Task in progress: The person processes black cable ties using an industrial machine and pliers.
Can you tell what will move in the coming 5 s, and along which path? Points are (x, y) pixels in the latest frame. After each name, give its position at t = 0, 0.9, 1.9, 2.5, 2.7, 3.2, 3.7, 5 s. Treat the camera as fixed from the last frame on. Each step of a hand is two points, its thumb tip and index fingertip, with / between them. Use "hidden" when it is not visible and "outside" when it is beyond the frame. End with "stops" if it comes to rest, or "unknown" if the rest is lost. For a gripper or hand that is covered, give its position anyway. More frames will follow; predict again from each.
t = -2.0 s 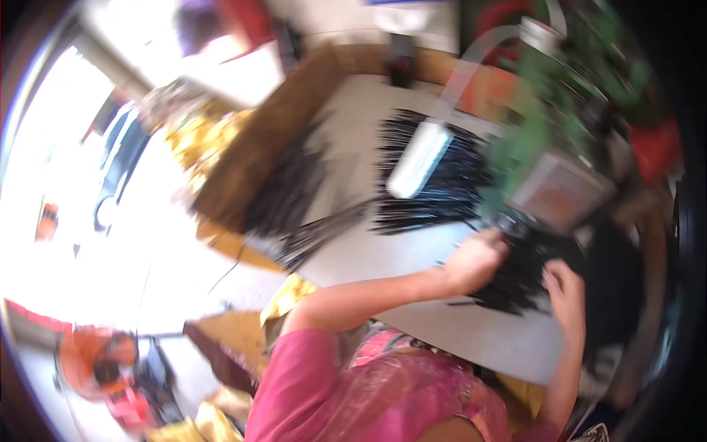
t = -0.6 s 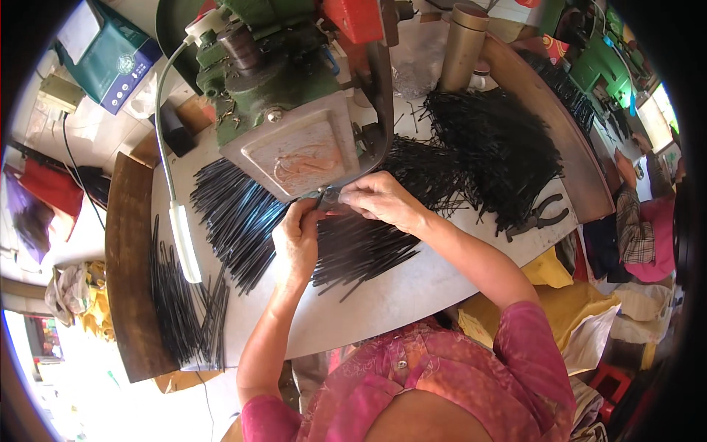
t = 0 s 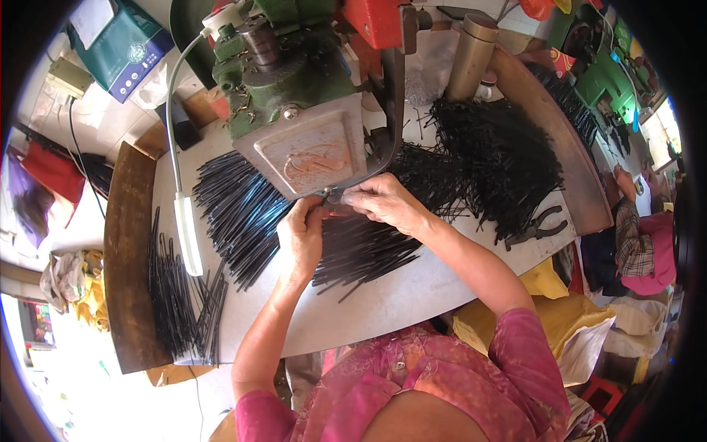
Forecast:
left hand: (319, 209)/(322, 200) (330, 216)/(328, 205) (291, 225)/(294, 215) (312, 221)/(311, 206) (314, 222)/(313, 208) (310, 227)/(311, 200) (327, 230)/(327, 232) (349, 234)/(335, 224)
right hand: (350, 198)/(351, 207) (343, 199)/(343, 208) (368, 182)/(363, 181) (359, 178)/(358, 179) (357, 178)/(356, 180) (356, 176)/(355, 176) (385, 185)/(384, 182) (383, 164)/(376, 166)

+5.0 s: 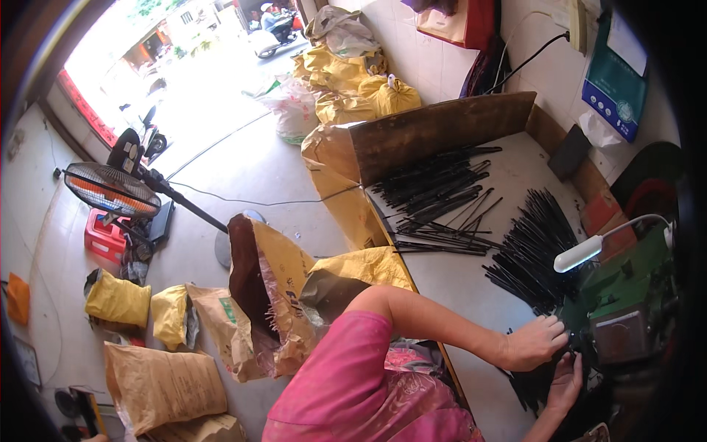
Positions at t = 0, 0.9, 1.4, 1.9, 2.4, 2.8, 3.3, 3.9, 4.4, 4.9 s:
left hand: (544, 354)/(552, 342) (566, 314)/(557, 324) (567, 309)/(560, 317) (568, 311)/(561, 320) (568, 319)/(562, 330) (572, 330)/(567, 337) (560, 335)/(561, 331) (556, 339)/(555, 341) (554, 342)/(563, 336) (549, 349)/(561, 343)
right hand: (578, 357)/(576, 351) (580, 357)/(578, 352) (584, 351)/(581, 345) (580, 352)/(577, 347) (580, 363)/(577, 355) outside outside (589, 402)/(599, 392) (571, 361)/(568, 358) (567, 352)/(563, 353)

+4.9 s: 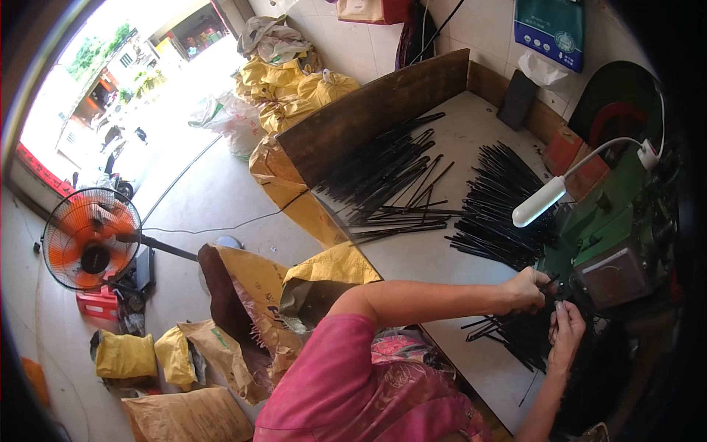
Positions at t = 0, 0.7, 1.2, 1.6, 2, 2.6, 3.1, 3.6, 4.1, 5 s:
small bunch of black ties: (503, 315) (502, 317) (502, 317) (502, 315) (505, 316) (505, 316) (504, 317) (502, 317) (505, 319) (493, 296)
left hand: (540, 305)/(552, 296) (539, 312)/(553, 305) (541, 311)/(554, 303) (539, 306)/(554, 297) (540, 308)/(553, 298) (541, 307)/(553, 298) (542, 307)/(553, 298) (540, 306)/(552, 297) (543, 308)/(556, 299) (528, 287)/(538, 275)

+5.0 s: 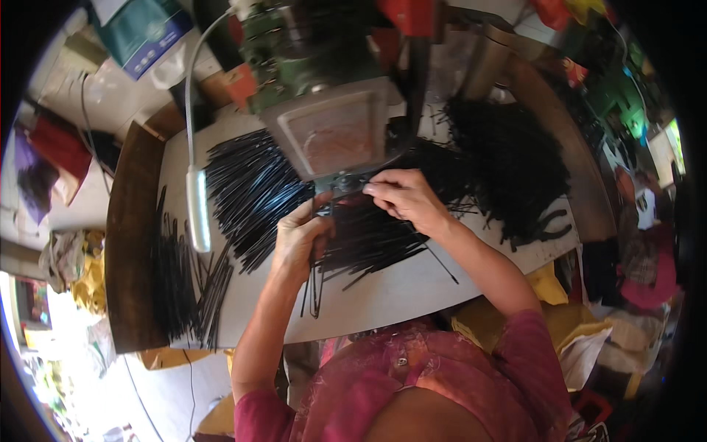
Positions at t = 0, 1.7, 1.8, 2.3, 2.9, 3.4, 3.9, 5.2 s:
small bunch of black ties: (315, 263) hidden hidden (321, 249) (344, 249) (350, 247) (354, 249) (353, 253)
single thin black tie: (413, 233) (409, 234) (409, 235) (405, 233) (410, 230) (395, 246) (381, 258) (397, 263)
right hand: (372, 187)/(372, 195) (362, 188)/(371, 201) (361, 189)/(371, 204) (357, 186)/(361, 198) (368, 177)/(367, 184) (368, 177)/(374, 185) (374, 188)/(378, 193) (389, 190)/(392, 197)

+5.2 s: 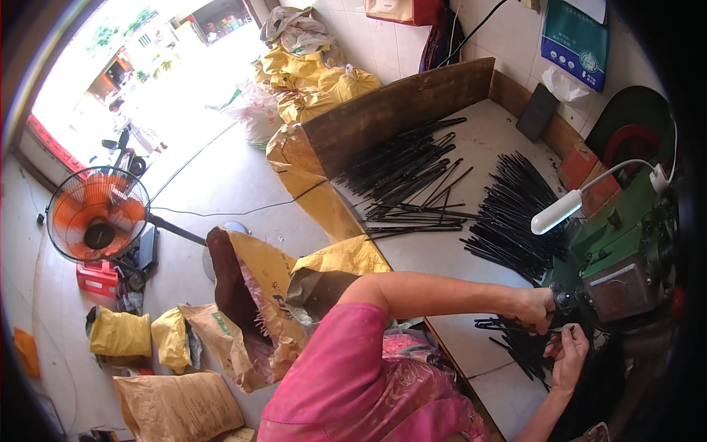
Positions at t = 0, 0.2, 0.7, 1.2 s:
small bunch of black ties: (514, 325) (513, 321) (521, 337) (522, 341)

